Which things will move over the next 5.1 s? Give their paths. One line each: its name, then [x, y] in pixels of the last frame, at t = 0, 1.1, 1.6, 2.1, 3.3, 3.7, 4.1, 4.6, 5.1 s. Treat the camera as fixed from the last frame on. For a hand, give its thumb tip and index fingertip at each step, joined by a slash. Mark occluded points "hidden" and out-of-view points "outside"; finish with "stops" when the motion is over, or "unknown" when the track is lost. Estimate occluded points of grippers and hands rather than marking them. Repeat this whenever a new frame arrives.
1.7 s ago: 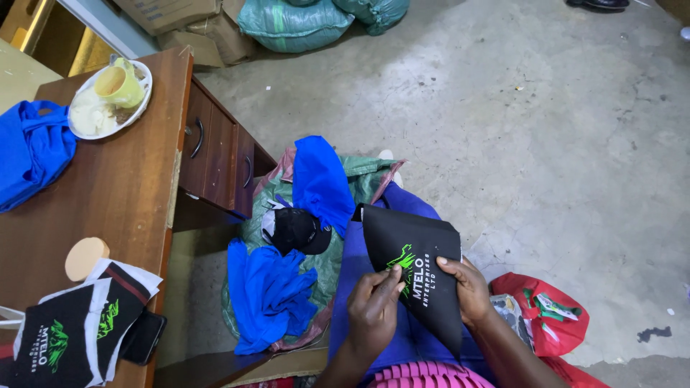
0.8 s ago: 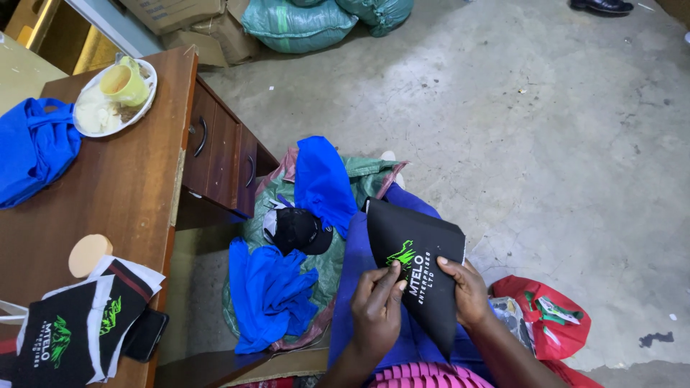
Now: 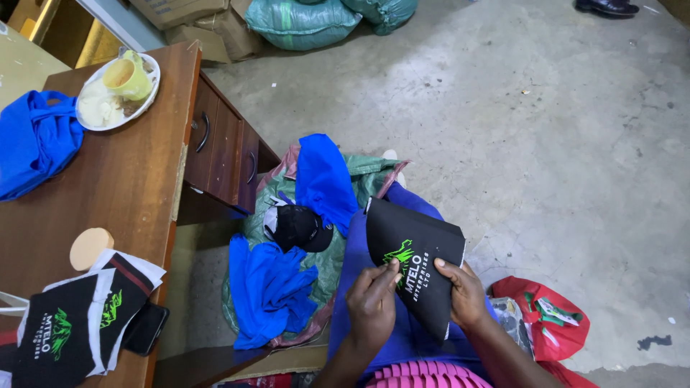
left hand: [394, 274]/[396, 261] [398, 275]/[396, 260] [407, 285]/[405, 265] [406, 283]/[407, 263] [406, 286]/[410, 267] [402, 282]/[409, 270] [403, 282]/[410, 271] [405, 284]/[405, 264] [406, 291]/[411, 275]
right hand: [438, 262]/[435, 253] [441, 260]/[440, 254] [446, 252]/[448, 249] [443, 257]/[440, 247] [442, 259]/[435, 252] [440, 260]/[434, 251] [440, 261]/[436, 254] [443, 260]/[441, 254] [445, 253]/[425, 255]

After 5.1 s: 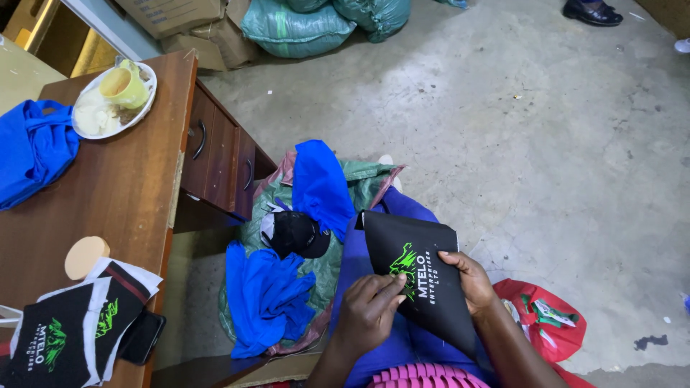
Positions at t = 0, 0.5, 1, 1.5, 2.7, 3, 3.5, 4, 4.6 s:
right hand: [440, 256]/[420, 258] [439, 257]/[422, 259] [438, 257]/[426, 260] [439, 273]/[434, 261] [435, 268]/[433, 256] [439, 275]/[435, 262] [437, 289]/[430, 271] [437, 284]/[431, 267] [434, 270]/[432, 258]

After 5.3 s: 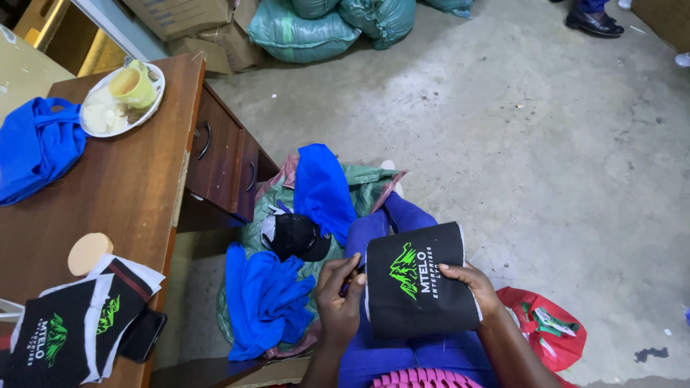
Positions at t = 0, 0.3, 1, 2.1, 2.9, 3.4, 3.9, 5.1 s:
black embroidered fabric with white backing: [418, 278] [421, 277] [405, 258] [417, 275] [404, 238] [431, 252] [435, 269] [439, 270]
small dark thread snips: [349, 280] [360, 293] [343, 278] [335, 275] [347, 280] [370, 283] [401, 289] [404, 294]
left hand: [362, 275]/[357, 255] [378, 284]/[376, 263] [364, 271]/[359, 251] [362, 273]/[363, 265] [366, 269]/[361, 259] [375, 281]/[364, 259] [403, 294]/[399, 268] [410, 298]/[403, 270]
right hand: [440, 269]/[429, 256] [444, 274]/[433, 257] [401, 295]/[396, 283] [408, 315]/[394, 298] [423, 288]/[395, 285] [438, 267]/[426, 259] [433, 306]/[436, 285] [439, 287]/[433, 267]

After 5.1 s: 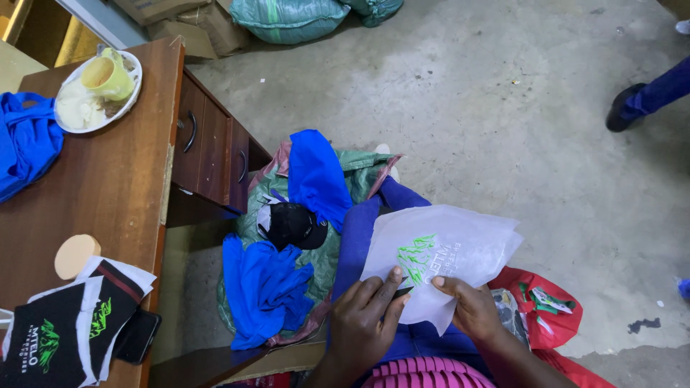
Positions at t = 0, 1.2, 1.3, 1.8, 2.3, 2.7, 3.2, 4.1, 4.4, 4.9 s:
small dark thread snips: [400, 292] [397, 291] [398, 292] [397, 288] [399, 288] [398, 288] [400, 278] [400, 286] stops
left hand: [406, 295]/[399, 268] [402, 294]/[398, 266] [403, 296]/[399, 268] [403, 292]/[399, 265] [405, 291]/[399, 265] [404, 290]/[398, 265] [401, 281]/[399, 263] [404, 289]/[400, 265] stops
right hand: [437, 279]/[430, 257] [439, 276]/[431, 258] [438, 277]/[431, 255] [434, 296]/[438, 277] [440, 274]/[433, 247] [436, 291]/[439, 274] [435, 295]/[439, 277] [440, 275]/[429, 253] [441, 275]/[431, 255] [436, 294]/[441, 277]

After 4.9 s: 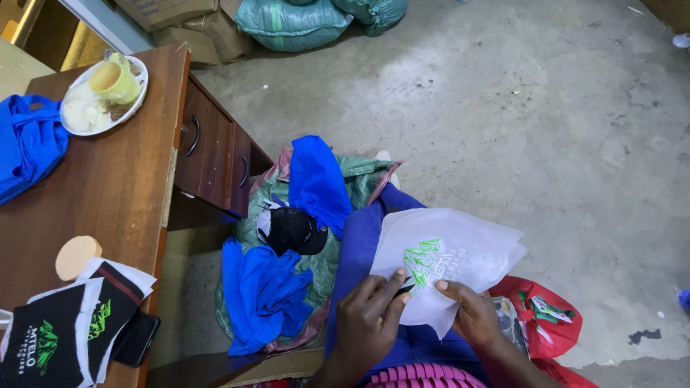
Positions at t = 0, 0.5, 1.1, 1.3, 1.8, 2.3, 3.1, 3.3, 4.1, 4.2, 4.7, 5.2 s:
black embroidered fabric with white backing: [442, 265] [443, 265] [443, 266] [442, 273] [442, 266] [441, 266] [437, 254] [402, 255] [263, 282] [162, 311] [38, 334] [261, 328]
small dark thread snips: [402, 290] [401, 290] [399, 288] [399, 289] [399, 292] [400, 291] [339, 288] [339, 287] [228, 310] [135, 368] hidden hidden
left hand: [405, 294]/[402, 269] [405, 295]/[403, 268] [404, 292]/[402, 267] [395, 293]/[398, 270] [403, 296]/[400, 270] [405, 295]/[399, 269] [353, 277]/[345, 251] [353, 280]/[350, 255] [249, 302]/[248, 299] [153, 343]/[167, 350] [96, 385]/[102, 380] [242, 263]/[236, 259]
right hand: [436, 300]/[442, 283] [440, 297]/[442, 286] [440, 290]/[437, 271] [437, 284]/[428, 260] [443, 281]/[433, 265] [437, 300]/[438, 285] [438, 272]/[443, 255] [421, 295]/[414, 294] [370, 289]/[360, 276] [371, 277]/[362, 263] [389, 285]/[377, 272] [398, 285]/[390, 281]

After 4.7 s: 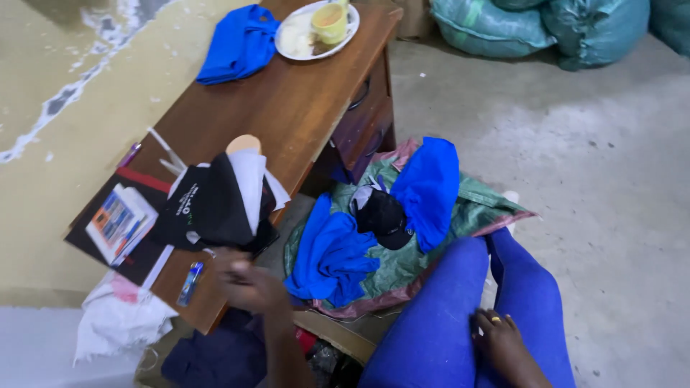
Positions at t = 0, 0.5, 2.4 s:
black embroidered fabric with white backing: [229, 198] [337, 288] [260, 141]
left hand: [243, 263]/[245, 260] [350, 224]/[347, 218] [262, 187]/[253, 180]
right hand: [477, 336]/[471, 316] [481, 340]/[474, 330] [471, 343]/[473, 347]

